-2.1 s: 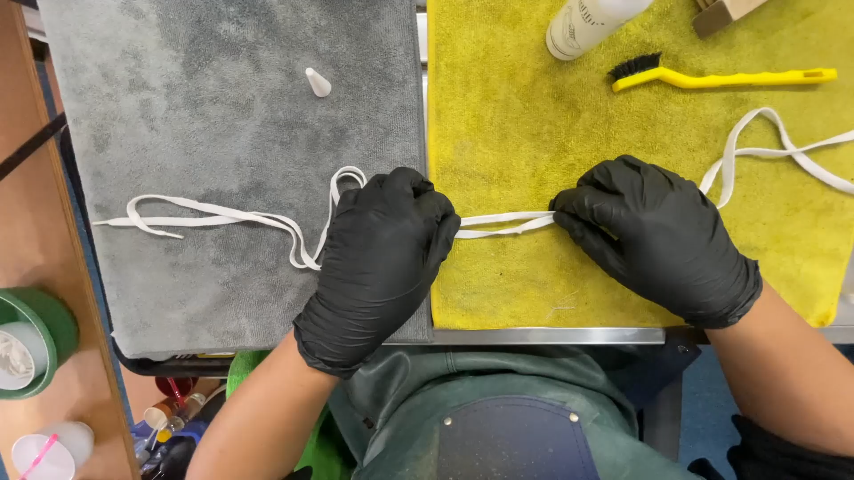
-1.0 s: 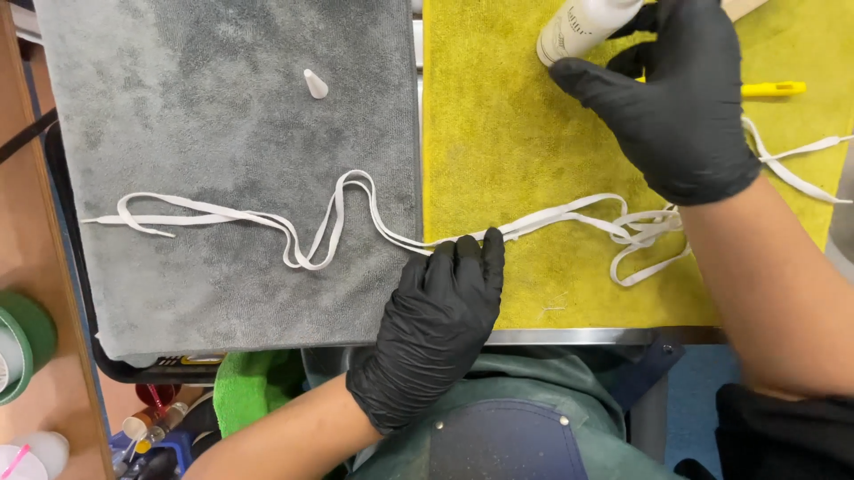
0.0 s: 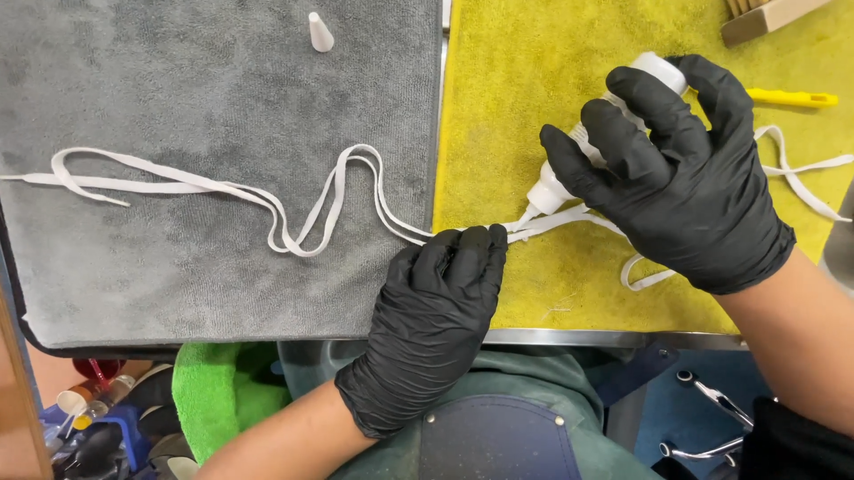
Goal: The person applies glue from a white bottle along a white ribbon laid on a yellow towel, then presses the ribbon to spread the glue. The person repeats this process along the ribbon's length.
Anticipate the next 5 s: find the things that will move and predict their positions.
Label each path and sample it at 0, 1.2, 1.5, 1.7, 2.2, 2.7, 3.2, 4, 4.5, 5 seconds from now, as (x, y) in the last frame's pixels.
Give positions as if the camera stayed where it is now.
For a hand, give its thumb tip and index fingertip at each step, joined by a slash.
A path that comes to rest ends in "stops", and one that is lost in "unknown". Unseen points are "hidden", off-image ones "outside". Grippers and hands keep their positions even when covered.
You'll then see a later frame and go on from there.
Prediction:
white squeeze bottle: (603, 133) (609, 133) (677, 58) outside (623, 2) stops
pair of white flat laces: (514, 232) (514, 232) (518, 230) (516, 232) (532, 238) (574, 224) (504, 216) (479, 238) (485, 234) (490, 233)
left hand: (463, 272)/(499, 230) (470, 268)/(500, 230) (466, 271)/(500, 228) (462, 278)/(497, 230) (499, 273)/(515, 242) (559, 232)/(538, 221) (415, 223)/(443, 220) (448, 314)/(483, 259) (478, 281)/(476, 246) (481, 278)/(478, 260)
right hand: (571, 127)/(550, 132) (574, 123)/(557, 130) (636, 88)/(676, 13) (639, 8)/outside (655, 193)/(676, 133) (625, 218)/(626, 204) (820, 233)/(814, 206) (551, 252)/(529, 231) (551, 226)/(521, 220) (551, 229)/(515, 225)

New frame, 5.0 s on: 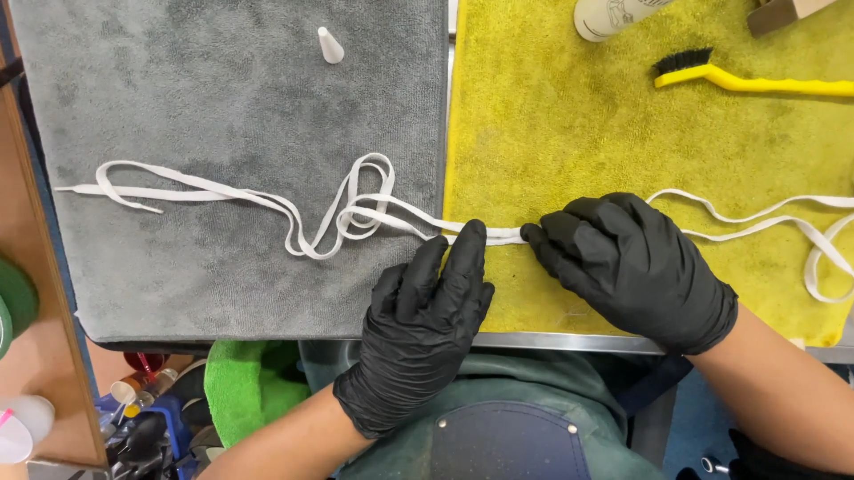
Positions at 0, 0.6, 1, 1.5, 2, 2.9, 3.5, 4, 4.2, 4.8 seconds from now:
white squeeze bottle: (617, 11) (617, 11) (617, 11) (617, 11) (608, 60) (595, 144) (595, 144) (585, 141) (581, 142) (599, 137)
left hand: (489, 281)/(485, 263) (466, 277)/(507, 242) (558, 320)/(524, 238) (569, 325)/(522, 233) (567, 327)/(525, 232) stops
right hand: (560, 231)/(522, 227) (553, 232)/(525, 223) (548, 234)/(535, 224) (572, 213)/(587, 179) unknown

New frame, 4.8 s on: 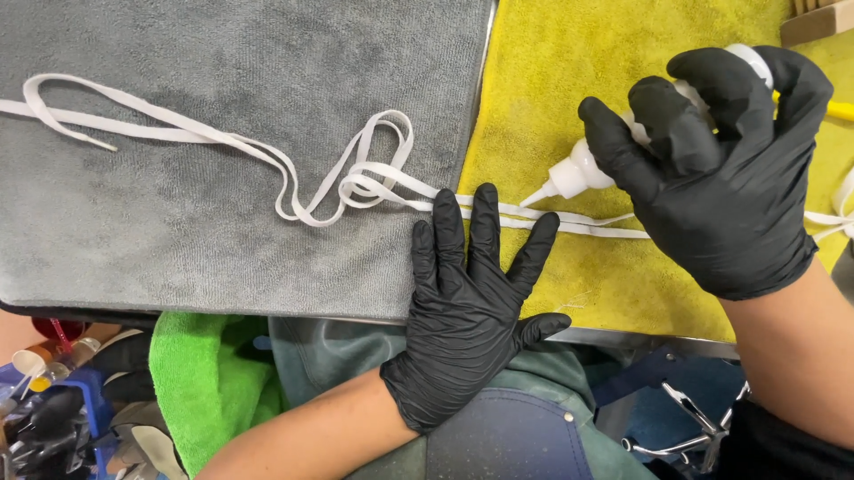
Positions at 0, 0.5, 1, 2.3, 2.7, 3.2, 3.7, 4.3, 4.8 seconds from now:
white squeeze bottle: (651, 124) (654, 129) (639, 137) (670, 141) (677, 135) (654, 142) (781, 66) (757, 43) (757, 43)
pair of white flat laces: (510, 216) (512, 215) (510, 215) (515, 217) (514, 216) (512, 216) (515, 217) (534, 227) (524, 223)
left hand: (575, 320)/(554, 221) (575, 320)/(554, 220) (576, 320)/(554, 220) (577, 322)/(564, 226) (575, 323)/(564, 225) (573, 321)/(564, 226) (570, 336)/(576, 238) (522, 299)/(544, 258) (466, 224)/(492, 206)
right hand: (589, 100)/(643, 106) (587, 107)/(641, 113) (579, 116)/(617, 126) (613, 112)/(667, 119) (612, 111)/(671, 111) (587, 119)/(641, 121) (687, 99)/(771, 31) (731, 144)/outside (640, 197)/(641, 187)

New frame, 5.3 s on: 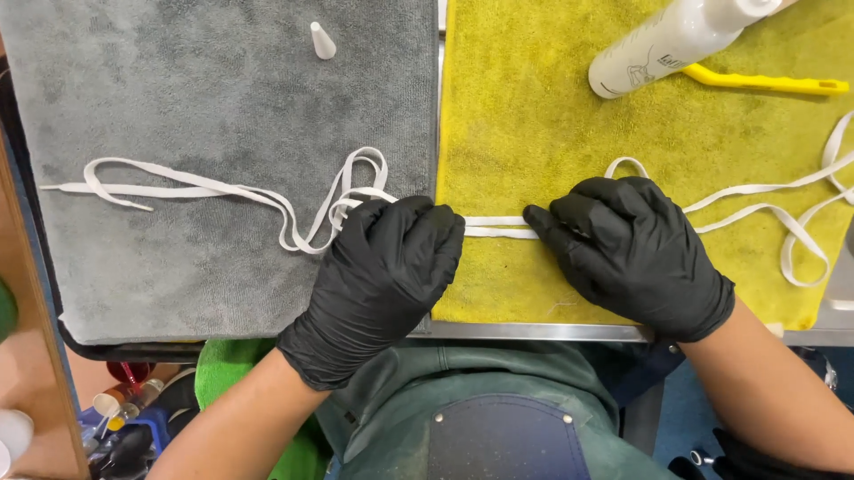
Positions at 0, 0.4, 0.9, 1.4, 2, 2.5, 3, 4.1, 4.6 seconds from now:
left hand: (443, 227)/(453, 222) (454, 208)/(442, 227) (442, 215)/(440, 228) (407, 224)/(424, 244) (494, 291)/(513, 236) (565, 332)/(516, 231) (543, 312)/(520, 226) (544, 314)/(520, 229) (455, 242)/(480, 220)
right hand: (555, 226)/(530, 208) (554, 219)/(534, 205) (566, 216)/(549, 205) (549, 231)/(536, 218) stops

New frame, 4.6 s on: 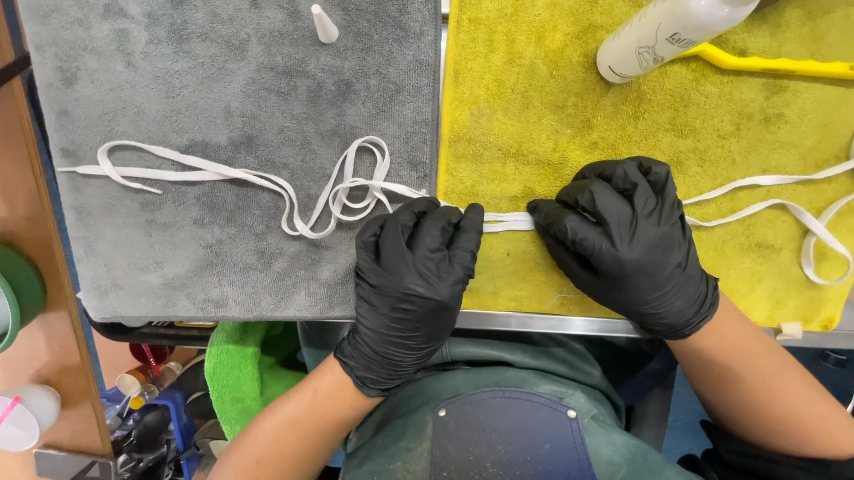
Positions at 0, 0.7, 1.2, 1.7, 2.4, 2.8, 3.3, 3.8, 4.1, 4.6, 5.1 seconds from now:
white squeeze bottle: (664, 32) (664, 32) (664, 32) (636, 89) (578, 128) (584, 127) (585, 129) (573, 136) (593, 133) (581, 136) outside
left hand: (453, 229)/(478, 206) (541, 300)/(522, 227) (570, 324)/(528, 217) (567, 324)/(526, 216) (569, 326)/(525, 216) (570, 328)/(525, 217) (570, 329)/(525, 217) (569, 326)/(524, 217) (568, 325)/(525, 219) (567, 326)/(533, 221) (555, 326)/(522, 226)
right hand: (543, 211)/(540, 207) (539, 214)/(528, 211) (636, 144)/(670, 98) (588, 95)/(624, 39) (544, 108)/(564, 101) (562, 112)/(542, 119) (558, 117)/(549, 121) (541, 124)/(536, 130) (568, 122)/(550, 130) (550, 117)/(570, 116) (606, 7)/outside

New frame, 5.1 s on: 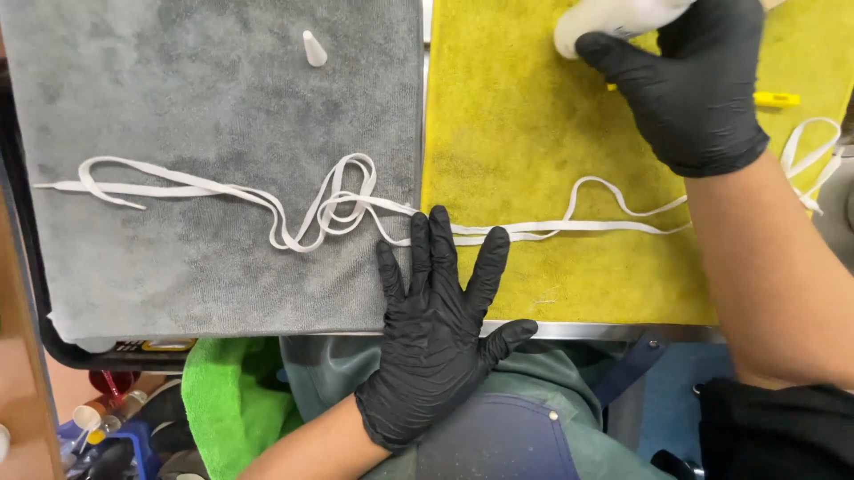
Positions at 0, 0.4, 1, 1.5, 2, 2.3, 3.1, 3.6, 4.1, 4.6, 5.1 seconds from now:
white squeeze bottle: (621, 16) (603, 20) (603, 20) (603, 20) (603, 20) (603, 20) (637, 139) (621, 160) (635, 160) (631, 162) (640, 160)
pair of white flat laces: (470, 235) (500, 235) (504, 231) (505, 234) (529, 229) (519, 231) (527, 226) stops
left hand: (534, 328)/(500, 234) (486, 274)/(487, 224) (473, 228)/(474, 222) (468, 228)/(460, 238) (501, 257)/(527, 230) (511, 284)/(533, 246) (511, 274)/(523, 237) (488, 273)/(515, 236) (488, 269)/(516, 235) (493, 266)/(515, 236) (485, 269)/(515, 234)
right hand: (567, 40)/outside (597, 54)/outside (634, 215)/(643, 205) (566, 221)/(562, 208) (574, 224)/(550, 212) (588, 205)/(561, 195) (614, 159)/(620, 92) (614, 151)/(574, 154) (618, 149)/(576, 159) (612, 153)/(573, 156) (618, 145)/(578, 159)

